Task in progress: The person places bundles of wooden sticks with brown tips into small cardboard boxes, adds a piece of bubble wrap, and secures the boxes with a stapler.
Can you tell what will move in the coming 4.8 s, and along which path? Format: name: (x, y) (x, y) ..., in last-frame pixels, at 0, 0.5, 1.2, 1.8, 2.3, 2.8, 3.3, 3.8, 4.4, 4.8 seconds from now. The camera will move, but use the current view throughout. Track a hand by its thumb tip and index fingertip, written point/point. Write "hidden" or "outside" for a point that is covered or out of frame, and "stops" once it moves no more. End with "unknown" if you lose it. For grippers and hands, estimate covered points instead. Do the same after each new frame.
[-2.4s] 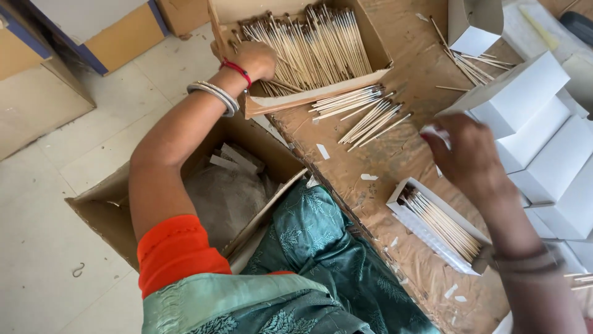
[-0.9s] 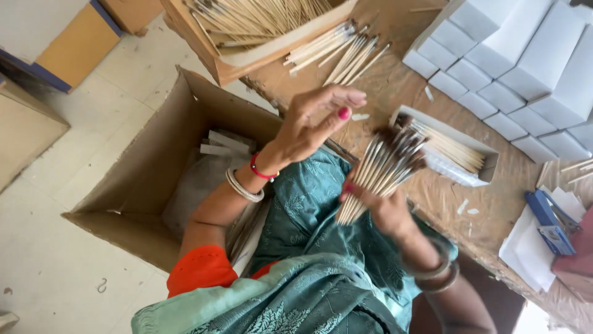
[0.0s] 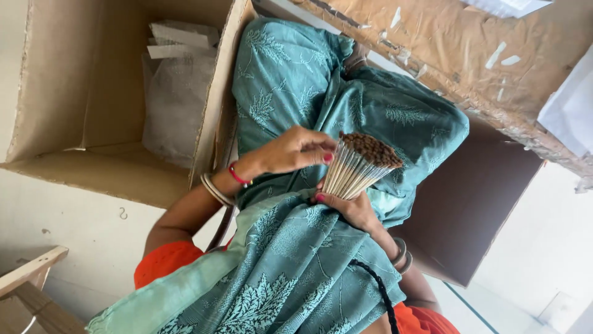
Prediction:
bundle of brown-tipped wooden sticks: (359, 167) (366, 143) (370, 142) (378, 140) (377, 144) (370, 141) stops
left hand: (329, 159)/(337, 150) (341, 130)/(347, 128) (352, 123)/(350, 128) (334, 107)/(339, 117) (330, 102)/(333, 111) (342, 114)/(352, 109) (354, 127)/(356, 123) (352, 125)/(343, 132) (349, 119)/(343, 133) (347, 119)/(343, 124)
right hand: (321, 196)/(320, 184) (335, 162)/(337, 145) (338, 159)/(338, 149) (342, 159)/(341, 153) (343, 158)/(342, 150) (341, 158)/(336, 153) (336, 158)/(334, 154) (337, 157)/(338, 149) stops

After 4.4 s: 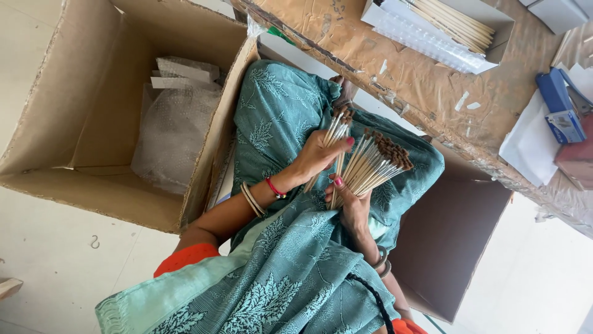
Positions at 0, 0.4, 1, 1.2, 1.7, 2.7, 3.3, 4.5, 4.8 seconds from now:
bundle of brown-tipped wooden sticks: (363, 165) (362, 164) (358, 161) (355, 161) (355, 162) (348, 157) (346, 156) (337, 165) (337, 155)
left hand: (347, 145)/(341, 157) (345, 144)/(341, 149) (337, 132)/(330, 128) (349, 147)/(346, 148) (339, 135)/(338, 126) (348, 138)/(345, 132) (348, 143)/(349, 126) (342, 152)/(334, 145) (324, 145)/(320, 141)

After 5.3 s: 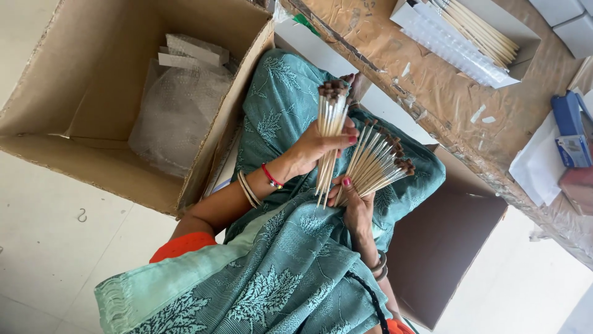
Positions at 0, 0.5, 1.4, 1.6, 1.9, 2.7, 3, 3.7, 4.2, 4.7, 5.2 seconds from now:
bundle of brown-tipped wooden sticks: (350, 153) (353, 154) (348, 153) (339, 148) (347, 154) (252, 74) outside (285, 10) (472, 212) (450, 221) outside
white paper sheet: hidden hidden hidden hidden hidden outside outside (550, 200) (524, 193) (479, 96) (451, 71)
left hand: (351, 140)/(351, 129) (364, 158)/(361, 155) (359, 158)/(357, 151) (357, 148)/(358, 129) (364, 162)/(365, 149) (267, 56)/(262, 47) outside (330, 24)/(322, 14) (489, 198)/(491, 190) (455, 204)/(446, 201) (503, 11)/outside
right hand: (348, 179)/(339, 178) (349, 179)/(339, 178) (351, 187)/(334, 189) (348, 184)/(331, 193) (346, 189)/(330, 194) outside (437, 257)/(424, 250) (514, 207)/(516, 204) (541, 183)/(541, 187) (491, 57)/(483, 66) (428, 43)/(423, 41)

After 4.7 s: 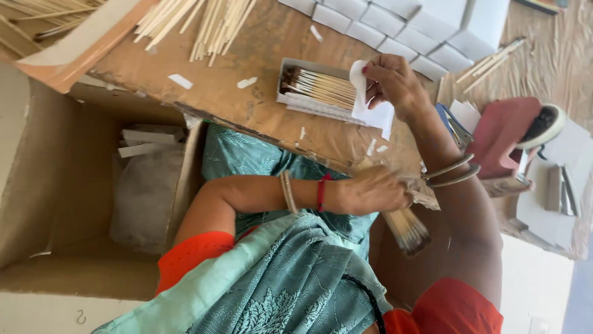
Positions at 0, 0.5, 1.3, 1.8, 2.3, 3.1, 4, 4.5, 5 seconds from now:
bundle of brown-tipped wooden sticks: (394, 209) (344, 7) (341, 84) (338, 96) (320, 93) (320, 93) hidden hidden hidden
white paper sheet: (371, 100) (342, 86) hidden hidden hidden hidden hidden hidden hidden
white paper sheet: hidden (456, 157) (456, 157) (456, 157) (456, 157) (443, 167) (338, 83) (331, 88) (336, 93)
left hand: (394, 192)/(386, 192) (338, 45)/(352, 23) (341, 106)/(335, 78) (330, 109)/(336, 71) (381, 153)/(397, 134) (415, 172)/(435, 161) (309, 60)/(302, 54) (366, 106)/(350, 70) (331, 102)/(317, 66)
right hand: (366, 67)/(364, 75) (315, 71)/(311, 70) (383, 82)/(395, 57) (318, 130)/(353, 79) (443, 312)/(436, 317) (464, 163)/(458, 165) (386, 73)/(394, 84) (382, 76)/(393, 77) (353, 129)/(369, 77)

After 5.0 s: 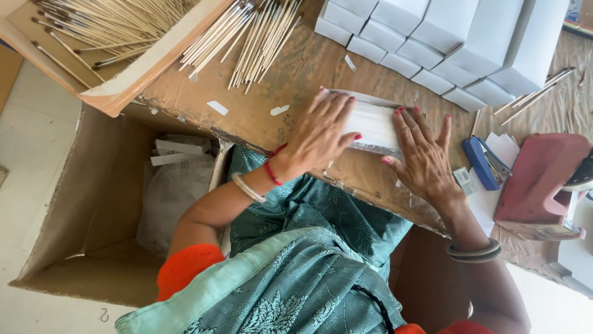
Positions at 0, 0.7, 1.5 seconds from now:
small open white cardboard box: (366, 125) (378, 178) (369, 139)
white paper sheet: (367, 123) (375, 176) (369, 131)
piece of clear bubble wrap: (371, 148) (367, 207) (370, 149)
left hand: (361, 132)/(350, 97) (311, 181)/(340, 147) (331, 129)/(328, 133)
right hand: (381, 159)/(399, 112) (420, 218)/(419, 168) (407, 155)/(399, 142)

